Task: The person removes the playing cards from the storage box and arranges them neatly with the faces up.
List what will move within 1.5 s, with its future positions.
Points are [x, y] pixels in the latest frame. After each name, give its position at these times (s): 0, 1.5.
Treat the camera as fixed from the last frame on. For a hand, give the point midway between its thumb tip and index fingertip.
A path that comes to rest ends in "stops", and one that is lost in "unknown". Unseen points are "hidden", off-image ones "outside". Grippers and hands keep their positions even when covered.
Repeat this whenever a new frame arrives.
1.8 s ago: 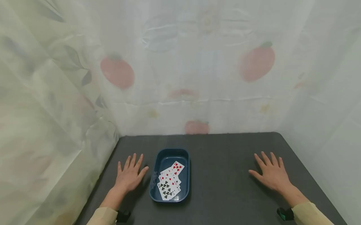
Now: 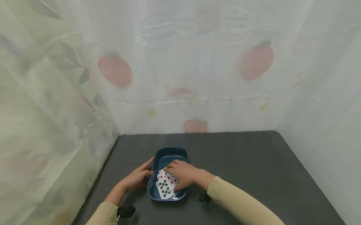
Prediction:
right hand: [164, 181] [163, 190]

